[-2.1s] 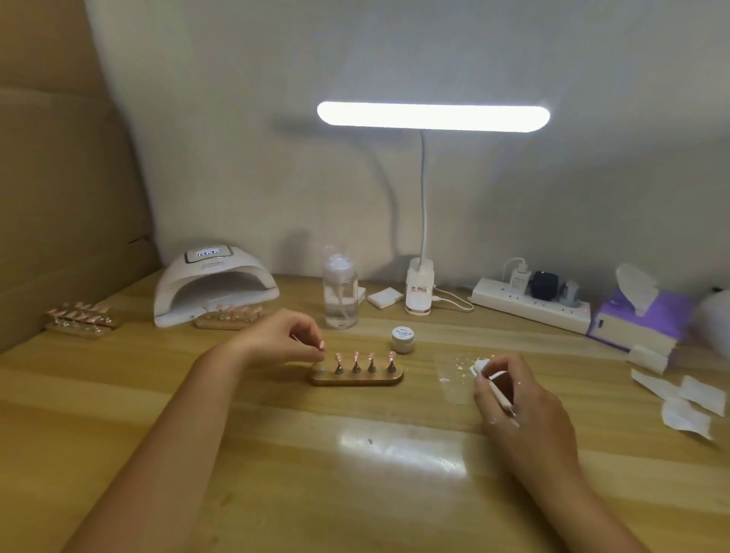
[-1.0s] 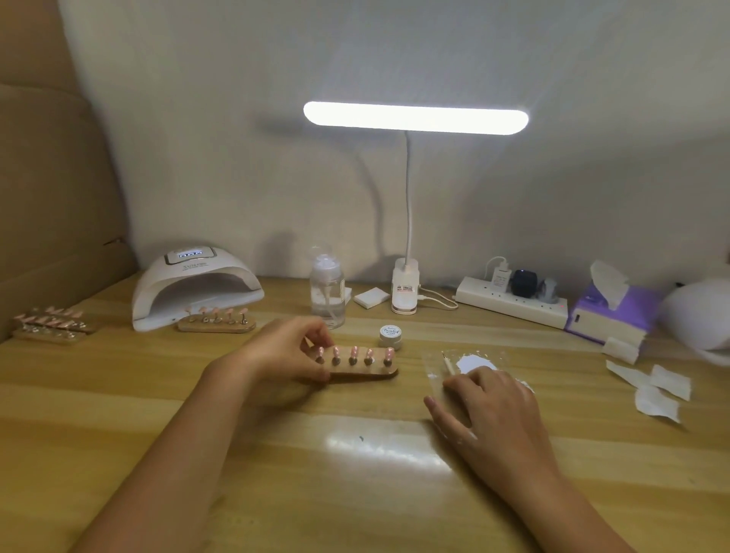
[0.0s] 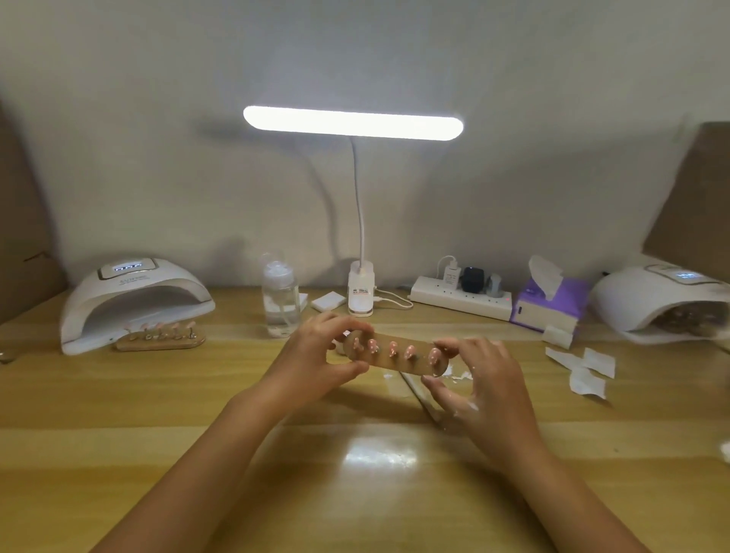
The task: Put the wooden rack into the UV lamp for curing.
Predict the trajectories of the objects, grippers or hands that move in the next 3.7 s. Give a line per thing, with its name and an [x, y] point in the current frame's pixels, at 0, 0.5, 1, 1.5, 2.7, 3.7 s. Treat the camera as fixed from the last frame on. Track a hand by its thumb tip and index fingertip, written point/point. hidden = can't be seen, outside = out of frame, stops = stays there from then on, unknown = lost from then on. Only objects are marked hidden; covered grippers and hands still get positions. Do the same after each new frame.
wooden rack with fake nails: [395, 353] [664, 362] [715, 356] [687, 341] [681, 324] [691, 316]
left hand: [369, 366]/[372, 328] [474, 394]/[471, 365] [588, 387]/[578, 386] [584, 364]/[566, 380] [605, 374]/[580, 383] [692, 371]/[664, 371]
right hand: [426, 382]/[432, 354] [664, 373]/[680, 395] [693, 351]/[719, 386] [675, 344]/[698, 364] [666, 340]/[692, 343] [672, 272]/[668, 266]

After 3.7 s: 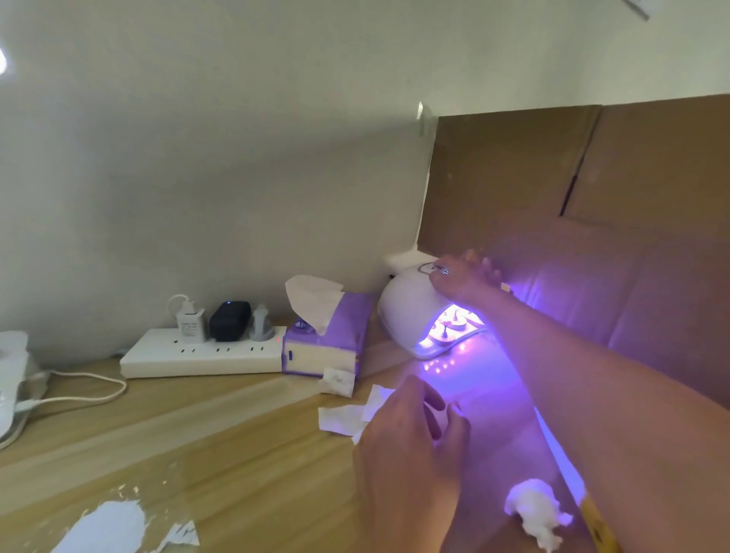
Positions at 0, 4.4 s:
left hand: [465, 407]/[440, 414] [442, 397]/[433, 403]
right hand: [439, 270]/[436, 263] [441, 337]/[476, 340]

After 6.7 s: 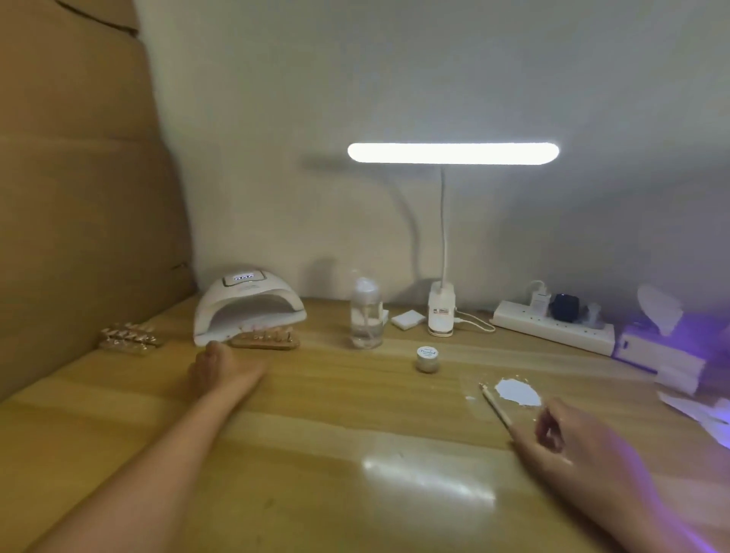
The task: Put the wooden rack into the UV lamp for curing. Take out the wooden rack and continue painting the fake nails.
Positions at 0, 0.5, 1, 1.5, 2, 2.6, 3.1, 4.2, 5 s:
wooden rack with fake nails: [263, 340] [268, 342] [301, 398] [465, 460] [447, 441] hidden hidden [383, 397] [383, 397]
white dotting pen: [498, 409] [493, 404] [542, 392] [561, 384] [597, 392] [601, 411] [590, 403] [579, 385] [558, 391]
pink fake nail on metal stand: [290, 333] [296, 334] [338, 386] [507, 469] [483, 438] [468, 405] [470, 408] [482, 399] [497, 406]
left hand: [268, 361]/[226, 356] [264, 349]/[243, 339] [277, 413]/[274, 387] [431, 447]/[439, 416] [445, 445]/[441, 417] [478, 414]/[470, 398] [480, 407]/[472, 403] [483, 399]/[486, 400] [501, 412]/[504, 411]
right hand: [507, 431]/[543, 444] [513, 440]/[529, 444] [539, 394]/[548, 399] [580, 366]/[577, 378] [626, 364]/[621, 386] [625, 360]/[606, 398] [597, 355]/[591, 398] [556, 377]/[557, 384] [542, 382]/[536, 390]

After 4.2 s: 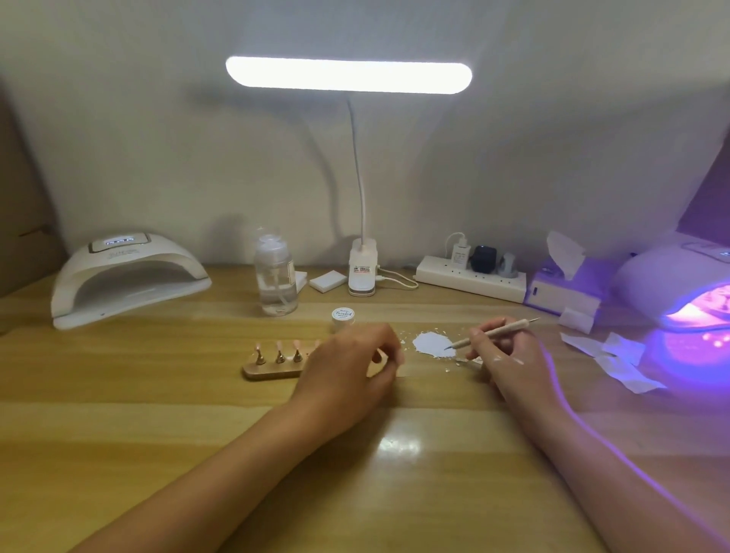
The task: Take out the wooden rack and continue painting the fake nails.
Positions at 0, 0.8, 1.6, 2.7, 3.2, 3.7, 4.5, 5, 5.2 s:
white dotting pen: [493, 333] [473, 342] [494, 354] [485, 361] [487, 332] [484, 355] [494, 360] stops
pink fake nail on metal stand: [398, 357] [414, 361] [419, 364] stops
left hand: [397, 358]/[399, 359] [417, 369]/[420, 368] stops
right hand: [472, 327]/[473, 334] [458, 333]/[453, 343] [445, 334]/[462, 350] [440, 345]/[453, 358] [463, 315]/[466, 331] [455, 341]/[468, 351] [444, 337]/[458, 348] [439, 349]/[451, 362] [441, 345]/[454, 360]

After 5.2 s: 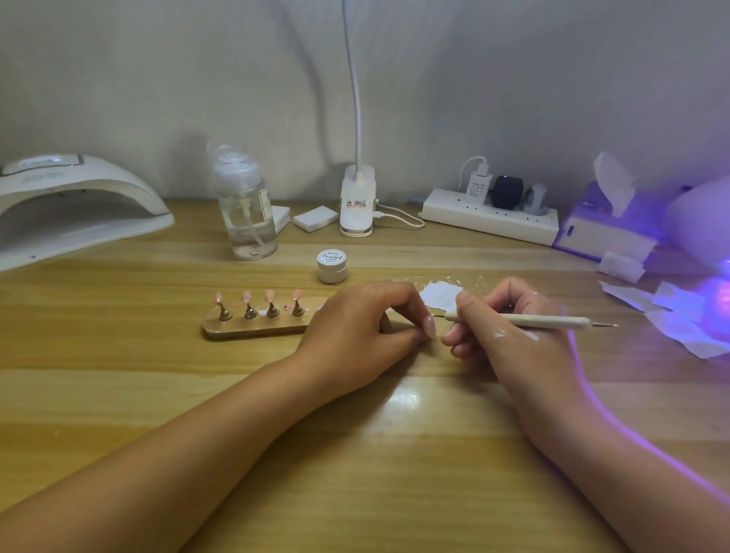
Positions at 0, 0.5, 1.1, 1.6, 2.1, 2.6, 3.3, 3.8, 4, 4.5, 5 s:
white dotting pen: [525, 320] [520, 321] [528, 309] [507, 317] [528, 320] [521, 323] [528, 322] [524, 323] [521, 323] [525, 323] [543, 312]
right hand: [458, 298]/[475, 317] [454, 297]/[468, 320] [486, 286]/[505, 295] [471, 289]/[487, 310] [462, 293]/[485, 307] [460, 311]/[477, 319] [462, 306]/[489, 320] [462, 315]/[484, 323] [461, 316]/[485, 324] [462, 308]/[488, 321] [484, 263]/[501, 295]

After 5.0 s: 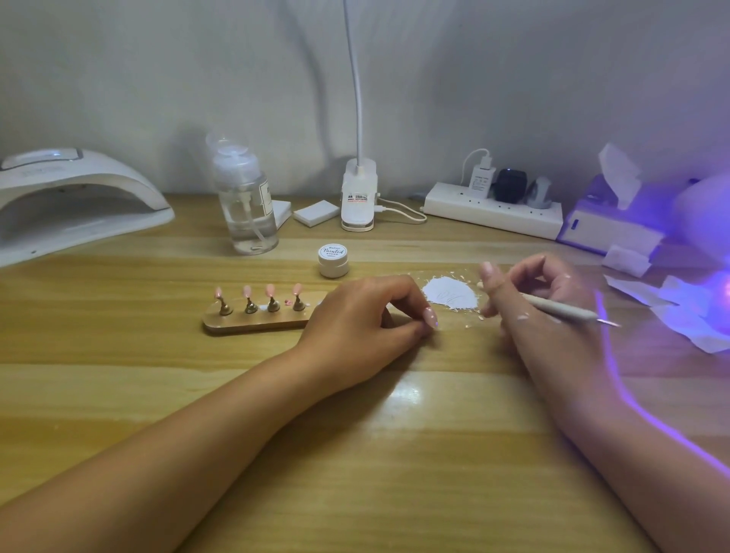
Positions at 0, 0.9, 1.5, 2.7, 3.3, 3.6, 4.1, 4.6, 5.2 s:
white dotting pen: [547, 306] [501, 305] [541, 317] [535, 319] stops
right hand: [487, 257]/[505, 289] [477, 292]/[481, 297] [468, 302]/[494, 315] [463, 309]/[488, 323] [460, 316]/[482, 324] [460, 318]/[482, 324] [459, 315]/[484, 324] [456, 294]/[475, 317] [459, 308]/[484, 321]

